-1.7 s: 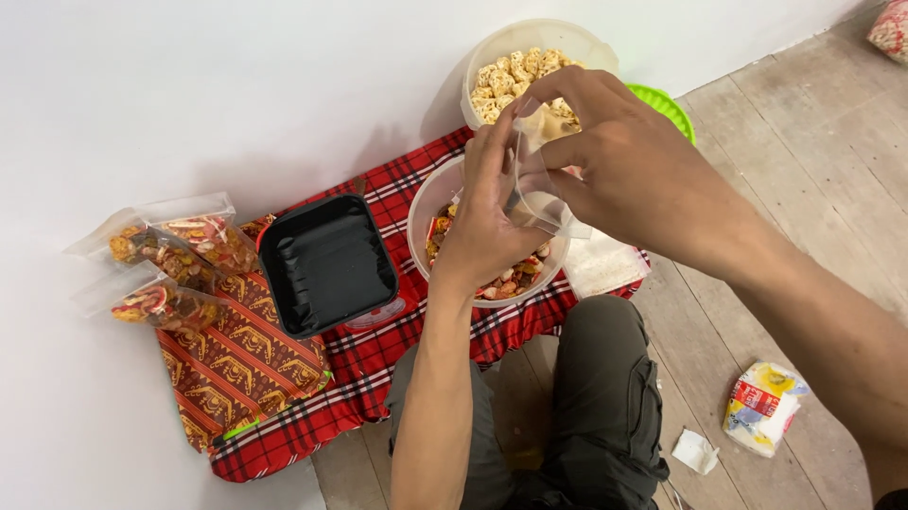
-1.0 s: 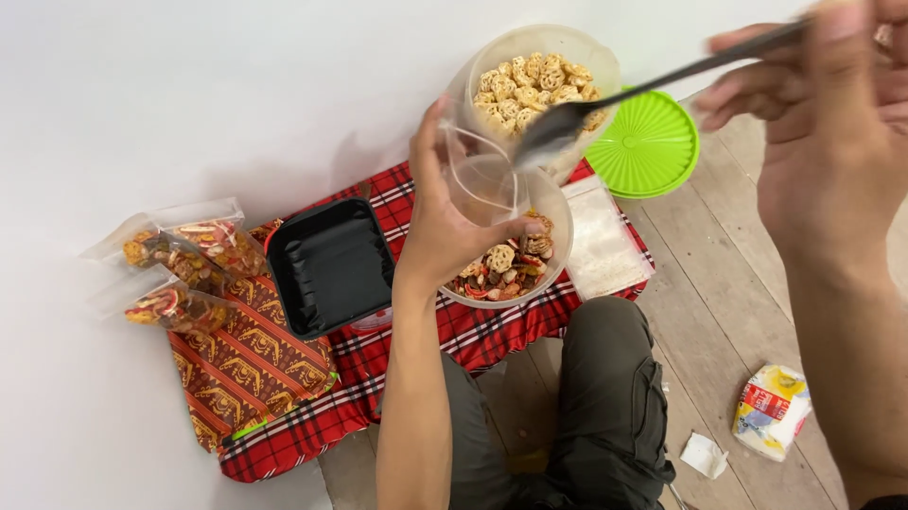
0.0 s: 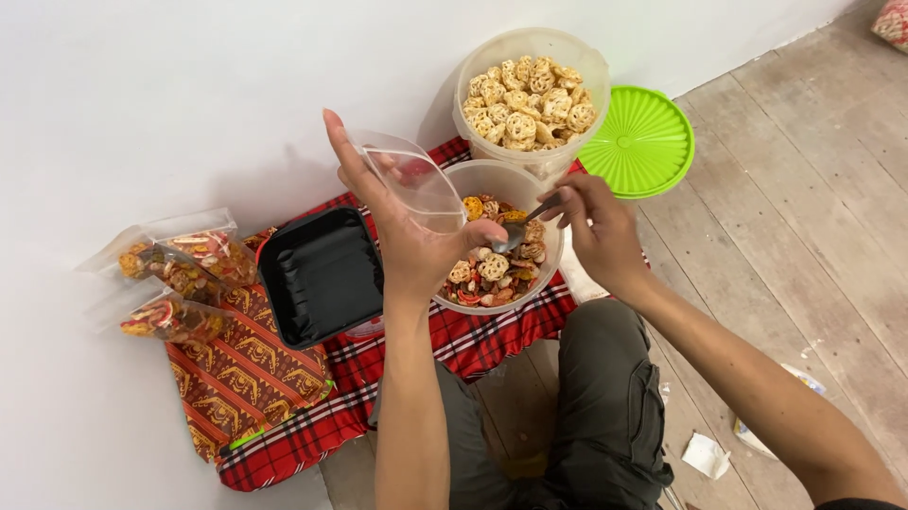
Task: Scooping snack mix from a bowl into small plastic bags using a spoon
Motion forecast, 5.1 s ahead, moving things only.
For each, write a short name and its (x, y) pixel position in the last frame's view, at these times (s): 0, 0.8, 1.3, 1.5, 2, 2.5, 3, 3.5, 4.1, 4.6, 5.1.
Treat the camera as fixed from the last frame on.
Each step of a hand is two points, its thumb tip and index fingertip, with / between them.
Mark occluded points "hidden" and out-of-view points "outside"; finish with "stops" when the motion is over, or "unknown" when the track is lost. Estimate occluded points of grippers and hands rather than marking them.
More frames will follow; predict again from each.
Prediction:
clear plastic zip bag: (416, 184) (410, 166) (438, 171) (461, 181) (492, 191) (468, 184) (469, 175) (465, 175) (451, 168) (436, 168) (499, 192)
long metal spoon: (532, 217) (513, 241) (599, 190) (658, 123) (580, 123) (573, 183) (534, 207) (540, 219) (525, 259) (574, 222) (658, 84)
left hand: (498, 242)/(331, 129) (469, 176)/(372, 133) (490, 195)/(405, 121) (512, 210)/(431, 119) (538, 227)/(466, 131) (517, 220)/(429, 127) (518, 210)/(430, 119) (511, 206)/(426, 120) (506, 196)/(405, 116) (495, 195)/(387, 114) (547, 241)/(467, 122)
right hand: (565, 193)/(557, 187) (540, 199)/(534, 202) (658, 135)/(650, 141) (750, 50)/(748, 62) (667, 84)/(681, 75) (626, 192)/(626, 189) (552, 203)/(549, 195) (565, 201)/(563, 192) (542, 240)/(537, 234) (606, 194)/(604, 185) (739, 38)/(748, 34)

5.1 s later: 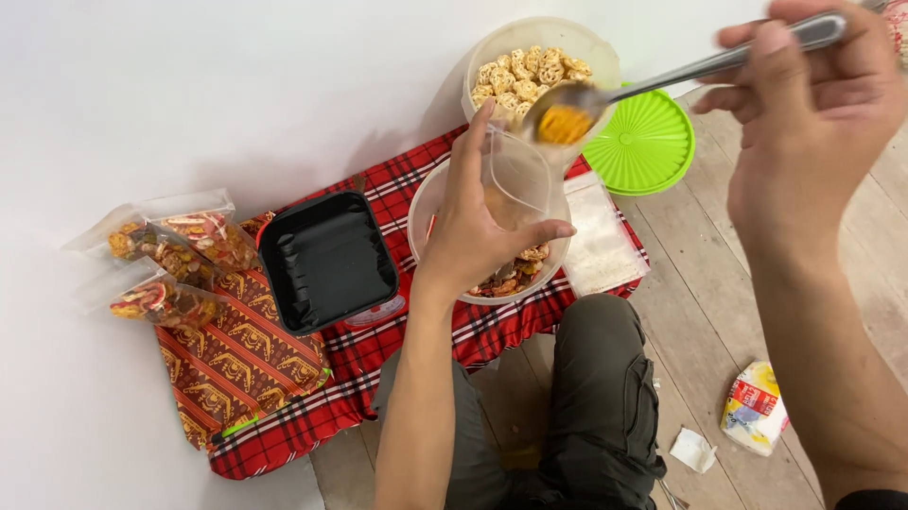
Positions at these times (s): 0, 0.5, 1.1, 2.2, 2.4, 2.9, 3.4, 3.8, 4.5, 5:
clear plastic zip bag: (515, 178) (510, 181) (511, 190) (461, 165) (459, 164) (470, 180) (473, 176) (471, 173) (507, 191) (503, 185)
long metal spoon: (681, 74) (608, 143) hidden (539, 227) (530, 237) (516, 235) (520, 242) (542, 228) (698, 86) (654, 139)
left hand: (563, 229)/(484, 107) (556, 222)/(478, 109) (550, 235)/(503, 116) (506, 195)/(417, 104) (505, 195)/(415, 103) (510, 214)/(428, 119) (509, 208)/(434, 116) (511, 204)/(431, 111) (549, 231)/(484, 128) (549, 228)/(474, 116)
right hand: (767, 29)/(775, 26) (653, 129)/(659, 110) (545, 179)/(515, 190) (577, 196)/(565, 193) (566, 202)/(554, 199) (552, 200)/(544, 199) (549, 196)/(541, 201) (577, 183)/(566, 186) (791, 16)/(776, 46) (744, 121)/(736, 82)

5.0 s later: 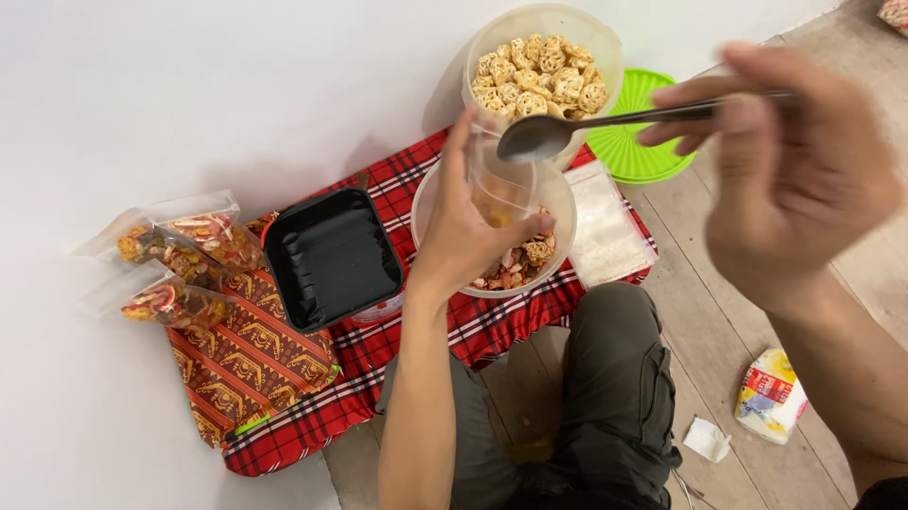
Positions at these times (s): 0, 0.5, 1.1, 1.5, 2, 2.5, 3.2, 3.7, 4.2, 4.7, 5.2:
clear plastic zip bag: (502, 177) (440, 153) (412, 206) (413, 202) (479, 190) (609, 144) (506, 165) (561, 278) (533, 226) (561, 284) (577, 289)
long metal spoon: (638, 118) (661, 112) (556, 224) (554, 247) stops
left hand: (550, 219)/(471, 108) (489, 172)/(395, 99) (318, 196)/(374, 84) (344, 202)/(378, 87) (466, 274)/(490, 122) (568, 214)/(561, 175) (540, 227)/(494, 138) (550, 223)/(507, 161) (571, 271)/(507, 129) (487, 176)/(497, 182) (489, 179)/(488, 182)
right hand: (746, 100)/(738, 61) (792, 87)/(774, 75) (581, 201)/(576, 195) (579, 207)/(583, 186) (544, 251)/(550, 230) (590, 215)/(597, 218) (553, 176)/(562, 153) (523, 193)/(541, 131) (518, 280)/(530, 127) (491, 284)/(500, 180) (495, 279)/(512, 190)

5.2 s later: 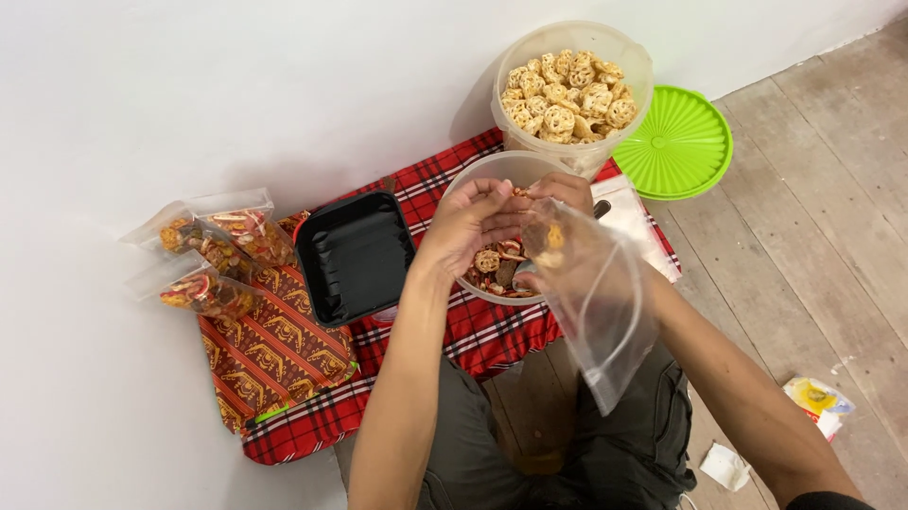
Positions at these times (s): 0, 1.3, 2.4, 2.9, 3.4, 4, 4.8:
clear plastic zip bag: (593, 297) (498, 221) (560, 194) (549, 253) (498, 199) (512, 217) (533, 250)
left hand: (511, 186)/(510, 189) (506, 184)/(508, 185) (531, 225)/(513, 147) (560, 235)/(528, 153) (574, 260)/(528, 152) (574, 282)/(512, 151) (590, 310)/(536, 190)
right hand: (512, 284)/(533, 197) (567, 187)/(559, 186) (543, 193)/(533, 193) (549, 208)/(551, 173) (520, 259)/(535, 149) (504, 267)/(509, 210) (495, 250)/(508, 175)

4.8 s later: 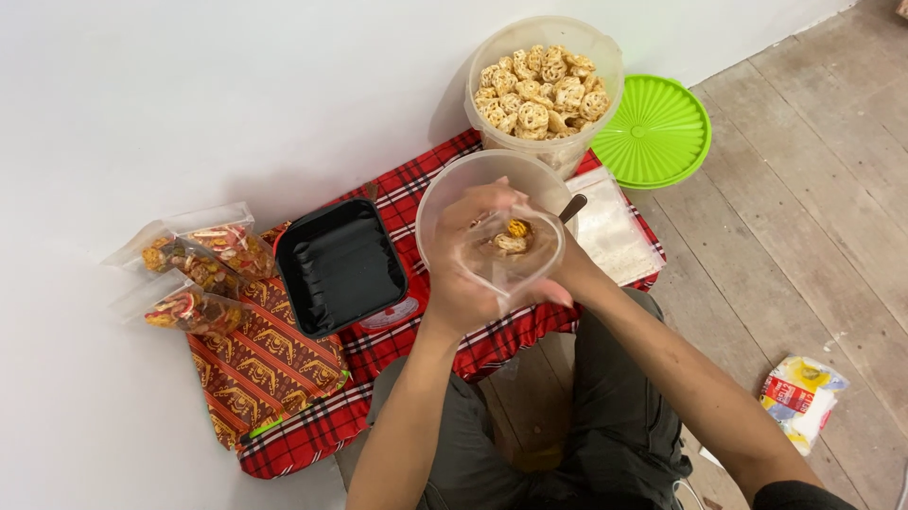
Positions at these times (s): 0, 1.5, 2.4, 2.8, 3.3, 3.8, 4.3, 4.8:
clear plastic zip bag: (511, 248) (459, 193) stops
long metal spoon: (570, 211) (525, 228) (526, 199) (522, 199) (519, 214) (524, 205) (511, 189) (514, 183)
left hand: (567, 306)/(505, 189) (519, 220)/(444, 135) (514, 223)/(442, 139) (513, 226)/(441, 142) (518, 220)/(449, 138) (513, 220)/(437, 140) stops
right hand: (476, 250)/(485, 175) (543, 219)/(540, 219) (550, 192)/(555, 183) (542, 187)/(547, 177) (541, 196)/(545, 171) (552, 181)/(561, 160) (531, 172)/(540, 151) (526, 172)/(533, 159)

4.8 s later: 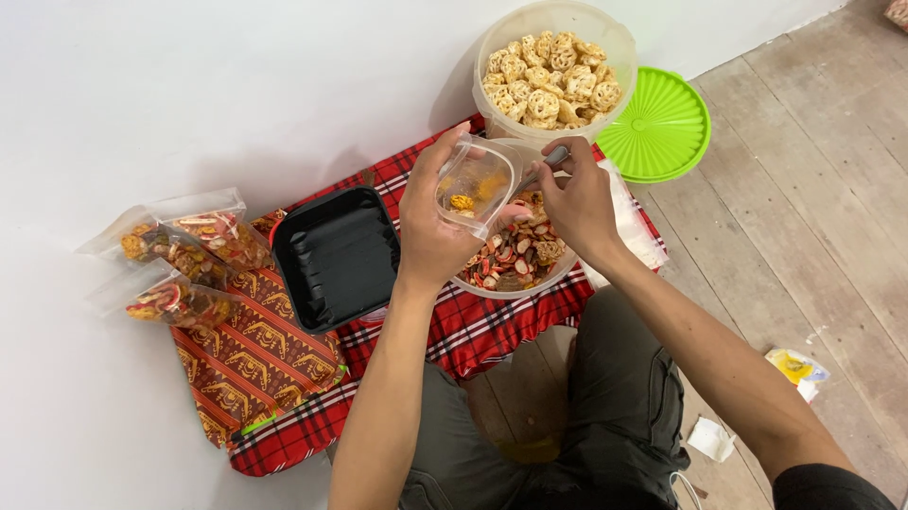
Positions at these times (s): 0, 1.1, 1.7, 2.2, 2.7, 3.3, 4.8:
clear plastic zip bag: (477, 186) (457, 190) (471, 184) (525, 188) (464, 167) (450, 178) (449, 94)
long metal spoon: (533, 176) (526, 185) (626, 145) (650, 105) (647, 120) (577, 231) (581, 237)
left hand: (535, 215)/(463, 128) (520, 211)/(434, 128) (523, 217)/(450, 132) (574, 230)/(510, 132) (514, 185)/(447, 111) (472, 203)/(400, 108) (519, 101)/(394, 47)
right hand: (537, 164)/(545, 151) (536, 174)/(534, 160) (661, 117)/(677, 98) (689, 69)/(730, 34) (691, 114)/(681, 112) (575, 235)/(563, 228) (600, 248)/(594, 239)

